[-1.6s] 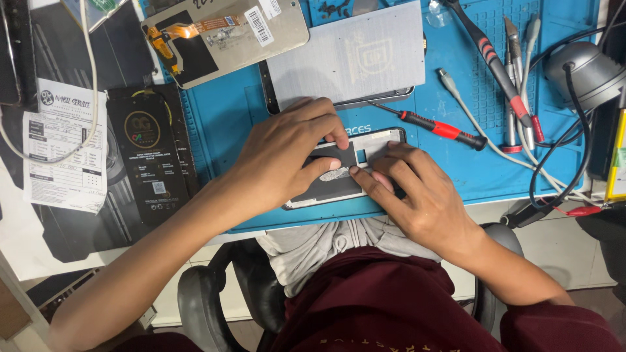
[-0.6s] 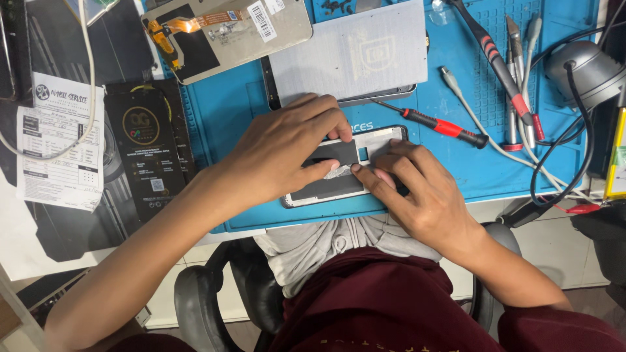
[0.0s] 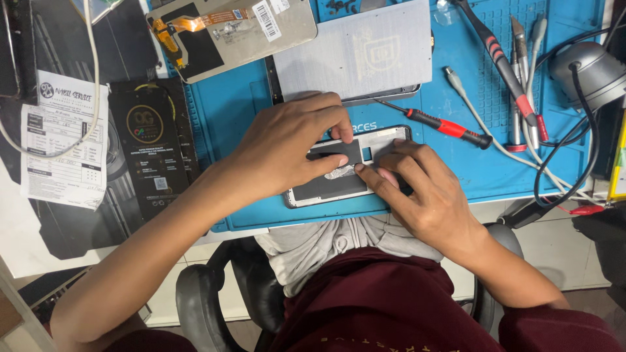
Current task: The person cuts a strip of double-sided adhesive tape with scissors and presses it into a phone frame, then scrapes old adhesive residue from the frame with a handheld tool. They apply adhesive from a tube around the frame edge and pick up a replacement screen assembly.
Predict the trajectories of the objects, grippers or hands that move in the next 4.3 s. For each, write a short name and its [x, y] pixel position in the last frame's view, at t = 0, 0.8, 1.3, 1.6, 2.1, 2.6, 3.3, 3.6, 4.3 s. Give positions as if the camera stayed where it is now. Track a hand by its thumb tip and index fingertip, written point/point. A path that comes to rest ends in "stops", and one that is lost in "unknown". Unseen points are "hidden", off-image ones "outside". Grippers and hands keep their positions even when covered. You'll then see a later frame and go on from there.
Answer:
black and silver phone frame: [347, 166] [347, 166] [347, 166] [347, 166] [347, 166] [347, 166] [347, 166] [347, 166] [349, 203]
left hand: [344, 163]/[337, 139] [332, 173]/[337, 142] [326, 201]/[334, 167] [328, 202]/[334, 166] [332, 198]/[338, 163] [333, 203]/[334, 169] [331, 202]/[332, 170] [331, 203]/[328, 148] [322, 234]/[354, 177]
right hand: [377, 179]/[360, 165] [377, 180]/[360, 166] [377, 178]/[360, 165] [376, 177]/[360, 165] [379, 176]/[361, 165] [379, 173]/[360, 164] [377, 173]/[361, 167] [376, 169]/[363, 165] [404, 177]/[396, 171]

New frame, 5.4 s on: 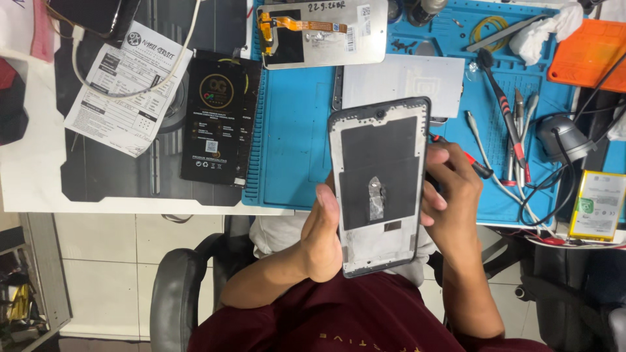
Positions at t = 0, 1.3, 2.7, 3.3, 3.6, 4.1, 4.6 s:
black and silver phone frame: [379, 186] [385, 174] [369, 186] [370, 191] [357, 188] [334, 156] [372, 159]
left hand: [312, 185]/[413, 153] [351, 215]/[388, 129] [362, 243]/[397, 162] [368, 257]/[397, 191] [361, 239]/[392, 189] [290, 173]/[348, 113] [325, 148]/[392, 114]
right hand: [422, 181]/[419, 163] [393, 199]/[398, 186] [378, 198]/[396, 192] [392, 199]/[387, 190] [380, 194]/[380, 199] [495, 163]/[489, 161] [522, 163]/[537, 139]

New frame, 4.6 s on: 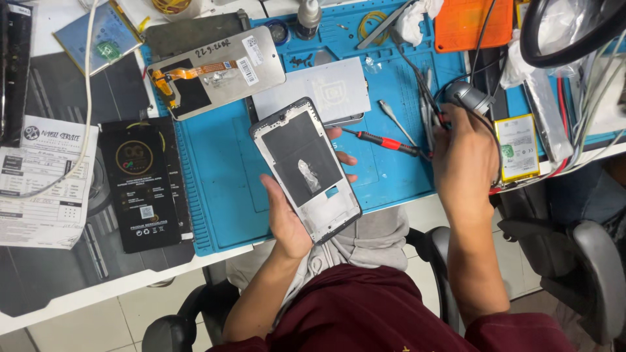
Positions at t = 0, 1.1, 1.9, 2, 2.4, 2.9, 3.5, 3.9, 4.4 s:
silver craft knife: [431, 108] [430, 165] [412, 169] [412, 169] [406, 166] [397, 159] [396, 162] [403, 170] [402, 174]
left hand: [255, 176]/[309, 123] [246, 173]/[318, 129] [300, 175]/[338, 133] [301, 177]/[339, 134] [300, 177]/[342, 138] [306, 181]/[337, 144] [298, 177]/[334, 133] [296, 181]/[336, 137] [299, 184]/[337, 140]
right hand: [444, 128]/[447, 104] [461, 169]/[462, 161] [405, 170]/[436, 163] [404, 169]/[434, 165] [402, 168]/[426, 162] [398, 159]/[416, 153] [399, 163]/[417, 158] [401, 170]/[423, 164] [396, 175]/[423, 171]

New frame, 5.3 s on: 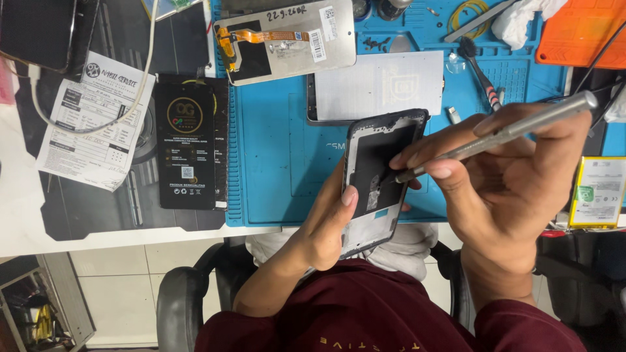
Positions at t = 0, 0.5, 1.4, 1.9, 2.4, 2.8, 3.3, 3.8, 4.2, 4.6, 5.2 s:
black and silver phone frame: [378, 184] [384, 192] [394, 198] [364, 172] [364, 174] [355, 172] [342, 159] [339, 161] [344, 171] [333, 181] [342, 181]
silver craft knife: [474, 149] [456, 141] [451, 147] [503, 169] [386, 185] [378, 203] [418, 222] [466, 213] [483, 226] [472, 237] [470, 216]
left hand: [351, 188]/[389, 147] [365, 198]/[392, 141] [375, 196]/[392, 129] [326, 172]/[384, 130] [337, 189]/[379, 135] [314, 173]/[369, 128] [295, 153]/[358, 118] [328, 164]/[316, 117] [349, 194]/[309, 135] [330, 204]/[292, 161] [324, 215]/[322, 200]
right hand: [432, 154]/[488, 131] [414, 156]/[479, 121] [418, 161]/[461, 131] [448, 189]/[475, 174] [372, 191]/[380, 182] [377, 203]/[377, 196] [392, 224]/[406, 219] [429, 195]/[428, 187] [448, 204]/[445, 194] [456, 223]/[445, 232] [432, 195]/[425, 188]

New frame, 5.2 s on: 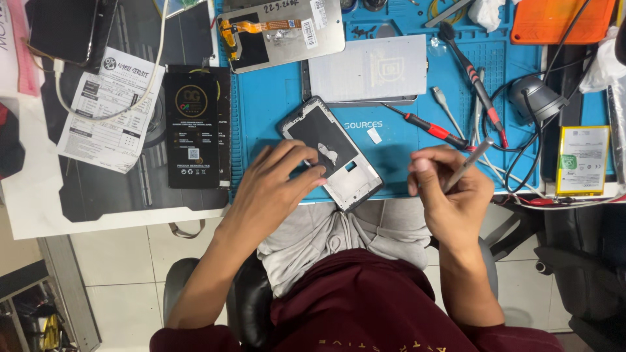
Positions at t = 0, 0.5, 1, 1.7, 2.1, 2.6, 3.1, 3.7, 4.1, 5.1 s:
black and silver phone frame: [330, 154] [330, 154] [330, 154] [330, 154] [330, 154] [330, 154] [337, 167] [349, 160] [348, 168] [348, 168]
silver craft knife: [457, 177] [440, 170] [424, 166] [395, 173] [394, 174] [395, 168] [400, 166] [440, 130] [483, 124] [474, 49]
left hand: [321, 186]/[319, 172] [321, 191]/[335, 164] [327, 188]/[332, 155] [338, 182]/[338, 158] [336, 198]/[338, 166] [337, 196]/[336, 160] [324, 190]/[316, 131] [338, 194]/[346, 158] [339, 193]/[344, 155] [337, 201]/[341, 164]
right hand: [420, 160]/[414, 155] [419, 152]/[411, 174] [392, 149]/[387, 138] [379, 165]/[378, 147] [375, 167]/[375, 153] [375, 160]/[377, 149] [373, 159]/[377, 148] [406, 125]/[413, 111] [451, 107]/[452, 107] [488, 80]/[488, 44]

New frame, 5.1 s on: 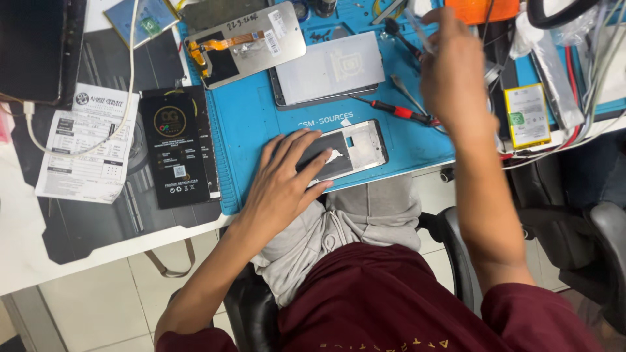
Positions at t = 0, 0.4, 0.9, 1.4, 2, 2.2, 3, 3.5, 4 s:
roll of white double-sided tape: hidden hidden hidden hidden [381, 176] [364, 167] [321, 157] [316, 121] [266, 118]
left hand: [330, 187]/[327, 151] [327, 186]/[329, 150] [330, 189]/[337, 135] [352, 174]/[346, 121] [357, 210]/[363, 167] [354, 211]/[345, 137] [323, 176]/[315, 125] [325, 165]/[307, 134] [258, 157]/[248, 137]
right hand: [438, 56]/[431, 25] [426, 64]/[422, 53] unknown

